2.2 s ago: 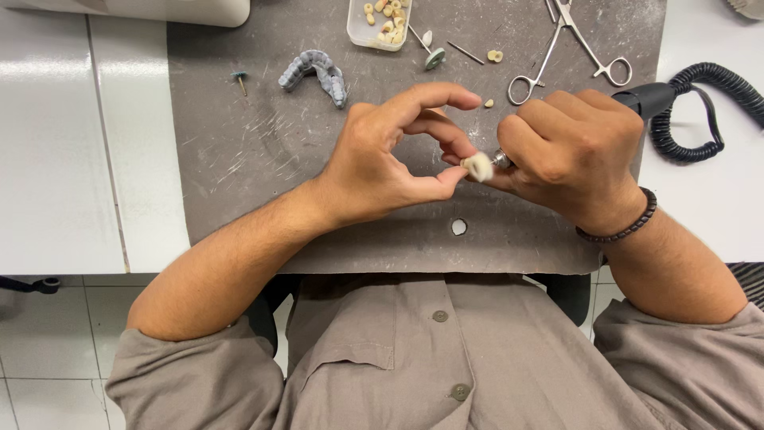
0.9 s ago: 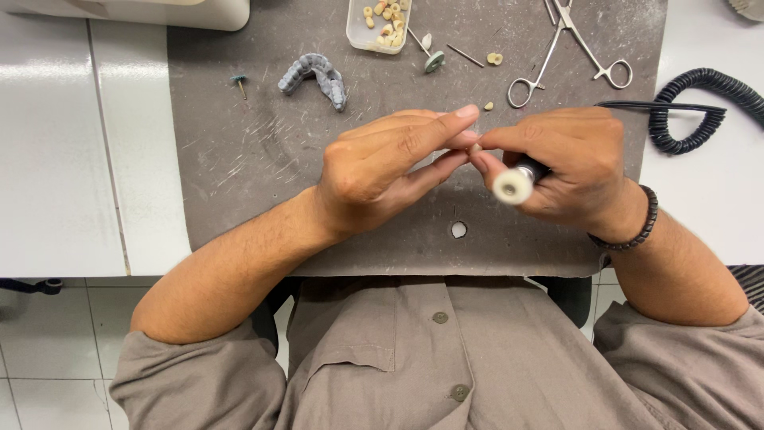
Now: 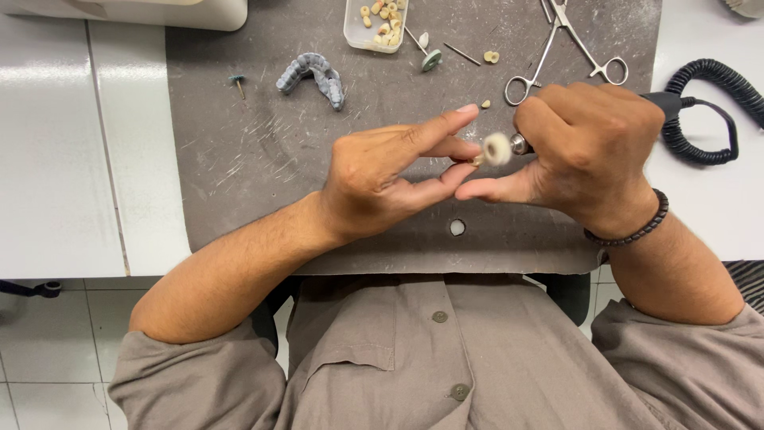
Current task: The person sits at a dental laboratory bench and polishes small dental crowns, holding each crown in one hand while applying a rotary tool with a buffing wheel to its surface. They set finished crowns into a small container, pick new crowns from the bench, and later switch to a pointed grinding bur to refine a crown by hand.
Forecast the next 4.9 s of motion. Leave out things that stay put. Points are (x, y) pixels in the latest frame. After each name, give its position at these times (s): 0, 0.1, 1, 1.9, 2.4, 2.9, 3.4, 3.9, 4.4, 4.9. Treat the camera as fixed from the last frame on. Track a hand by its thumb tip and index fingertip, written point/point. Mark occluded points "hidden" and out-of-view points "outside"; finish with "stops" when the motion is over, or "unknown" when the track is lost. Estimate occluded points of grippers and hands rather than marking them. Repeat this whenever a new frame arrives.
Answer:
black rotary handpiece with white buffing wheel: (579, 125) (571, 134) (552, 155) (576, 141) (565, 162) (556, 171) (552, 153) (561, 142) (567, 143) (569, 133)
small ivory dental crown: (477, 160) (472, 160) (481, 164) (474, 200) (478, 170) (471, 159) (475, 157) (474, 158) (473, 160) (472, 151)
left hand: (465, 166)/(472, 106) (461, 161)/(468, 105) (475, 172)/(480, 115) (465, 207)/(495, 139) (463, 176)/(470, 160) (465, 173)/(478, 150) (463, 167)/(473, 143) (464, 170)/(470, 148) (461, 168)/(469, 145) (463, 162)/(470, 138)
right hand: (454, 191)/(550, 149) (444, 203)/(541, 155) (480, 173)/(496, 153) (459, 202)/(547, 181) (478, 169)/(487, 149) (477, 158)/(486, 145) (456, 182)/(523, 150) (448, 179)/(527, 158) (450, 169)/(535, 153) (466, 178)/(537, 131)

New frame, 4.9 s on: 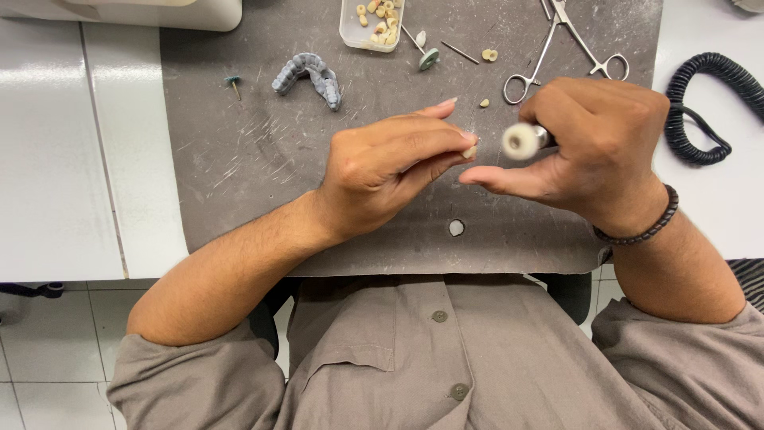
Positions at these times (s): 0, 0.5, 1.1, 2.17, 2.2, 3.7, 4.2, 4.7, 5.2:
black rotary handpiece with white buffing wheel: (569, 131) (537, 161) (562, 130) (558, 140) (560, 141) (563, 133) (566, 137) (568, 149) (548, 170)
small ivory dental crown: (470, 150) (465, 143) (466, 142) (462, 135) (463, 129) (474, 167) (474, 166) (466, 145) (470, 143)
left hand: (462, 161)/(469, 137) (458, 149)/(464, 129) (463, 158)/(465, 138) (457, 143)/(456, 123) (455, 140)/(454, 119) (465, 174)/(475, 170) (462, 174)/(474, 170) (454, 153)/(468, 146) (457, 156)/(471, 132)
right hand: (465, 177)/(537, 129) (468, 155)/(478, 132) (447, 183)/(530, 152) (479, 149)/(498, 114) (481, 147)/(495, 117) (453, 182)/(536, 156) (456, 177)/(538, 162) (479, 148)/(491, 128) (477, 153)/(475, 130)

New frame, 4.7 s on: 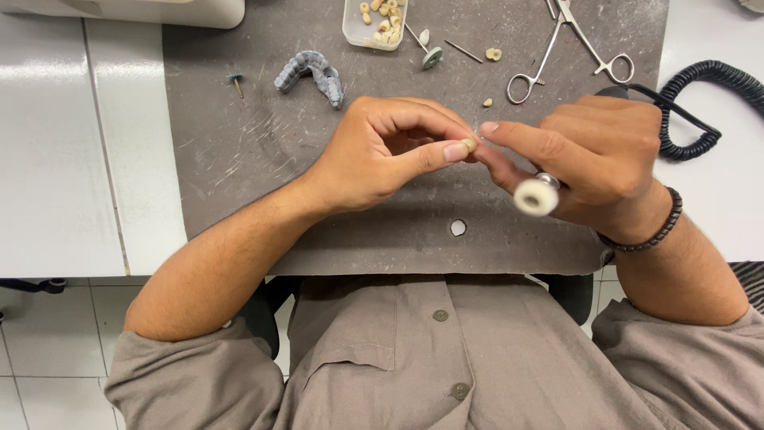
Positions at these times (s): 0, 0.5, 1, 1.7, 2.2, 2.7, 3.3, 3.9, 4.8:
black rotary handpiece with white buffing wheel: (571, 149) (550, 171) (560, 163) (564, 138) (549, 162) (548, 164) (572, 140) (580, 134) (576, 133)
small ivory dental crown: (468, 145) (472, 143) (479, 157) (480, 175) (479, 148) (475, 159) (470, 196) (473, 189) (469, 165)
left hand: (456, 152)/(470, 145) (459, 156)/(473, 132) (460, 165)/(468, 152) (469, 184)/(473, 168) (462, 160)/(474, 141) (467, 169)/(480, 140) (466, 206)/(475, 186) (467, 203)/(474, 179) (465, 178)/(464, 155)
right hand: (481, 148)/(493, 128) (479, 153)/(478, 129) (469, 177)/(510, 149) (453, 203)/(537, 158) (480, 157)/(491, 146) (483, 167)/(494, 154) (453, 213)/(543, 178) (457, 199)/(549, 166) (457, 173)/(547, 156)

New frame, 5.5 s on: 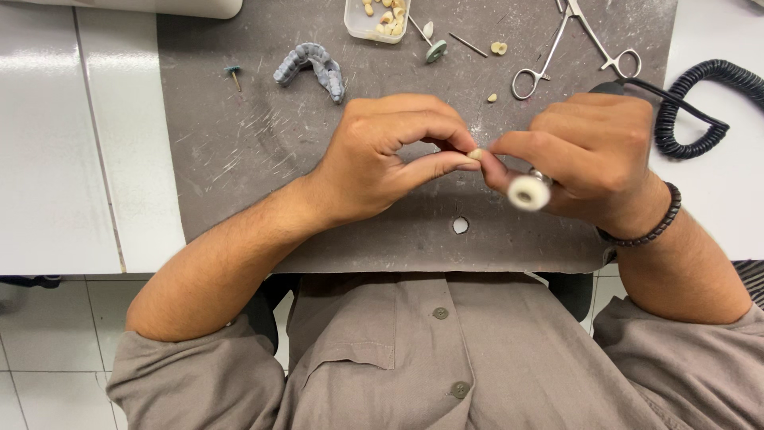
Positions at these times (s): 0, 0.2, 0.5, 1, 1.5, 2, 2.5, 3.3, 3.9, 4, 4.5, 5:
black rotary handpiece with white buffing wheel: (565, 148) (577, 124) (575, 130) (596, 120) (568, 154) (568, 137) (565, 136) (548, 152) (549, 150) (550, 149) (567, 164) (560, 160)
small ivory dental crown: (475, 154) (475, 159) (476, 166) (476, 157) (475, 156) (484, 175) (482, 175) (486, 174) (483, 172) (484, 167) (476, 148) (473, 150)
left hand: (467, 164)/(464, 148) (468, 171)/(465, 153) (470, 176)/(468, 158) (467, 166)/(466, 150) (464, 164)/(474, 150) (471, 178)/(483, 166) (468, 181)/(483, 167) (468, 187)/(483, 156) (466, 184)/(479, 157) (467, 182)/(480, 156) (466, 158)/(481, 149) (464, 161)/(473, 144)
right hand: (479, 157)/(501, 146) (480, 155)/(542, 145) (464, 163)/(539, 152) (472, 162)/(544, 134) (485, 161)/(476, 140) (464, 194)/(539, 150) (456, 194)/(538, 164) (463, 183)/(528, 163) (456, 184)/(530, 164) (454, 186)/(523, 168) (481, 152)/(492, 133) (479, 157)/(479, 135)

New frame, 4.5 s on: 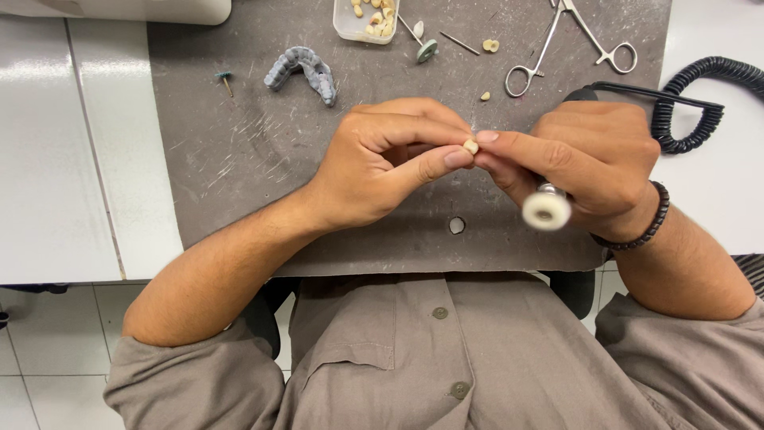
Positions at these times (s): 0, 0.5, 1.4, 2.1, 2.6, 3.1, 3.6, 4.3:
black rotary handpiece with white buffing wheel: (562, 161) (556, 157) (552, 152) (559, 158) (555, 141) (561, 143) (567, 140) (562, 145)
small ivory dental crown: (470, 147) (467, 149) (475, 187) (469, 163) (480, 182) (474, 182) (478, 176) (475, 175)
left hand: (461, 157)/(475, 147) (458, 160)/(467, 142) (460, 195)/(470, 188) (461, 175)/(473, 160) (469, 190)/(480, 172) (469, 190)/(476, 173) (465, 185)/(472, 170) (464, 185)/(471, 171)
right hand: (476, 151)/(485, 132) (474, 156)/(472, 134) (448, 201)/(526, 176) (481, 159)/(466, 147) (448, 202)/(529, 165) (447, 202)/(535, 171) (454, 187)/(545, 162) (451, 192)/(535, 170)

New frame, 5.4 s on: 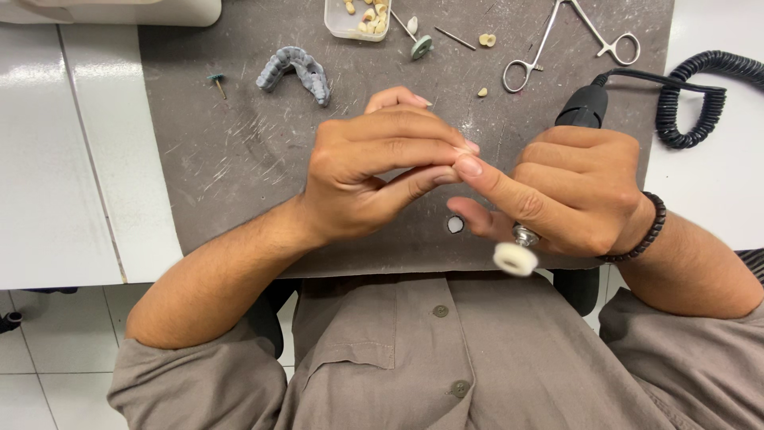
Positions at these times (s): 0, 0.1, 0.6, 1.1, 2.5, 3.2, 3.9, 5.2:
black rotary handpiece with white buffing wheel: (554, 172) (551, 174) (558, 167) (557, 171) (554, 93) (558, 2) outside outside
small ivory dental crown: (456, 166) (455, 166) (461, 162) (473, 170) hidden (406, 73) hidden hidden
left hand: (455, 177)/(461, 159) (454, 178)/(461, 159) (454, 173)/(461, 162) (455, 172)/(462, 174) outside (389, 76)/(407, 66) (405, 61)/(398, 52) (204, 103)/(215, 84)
right hand: (466, 196)/(457, 158) (463, 198)/(456, 157) (475, 172)/(460, 144) (468, 182)/(473, 156) (503, 115)/(524, 83) (538, 9)/outside outside outside

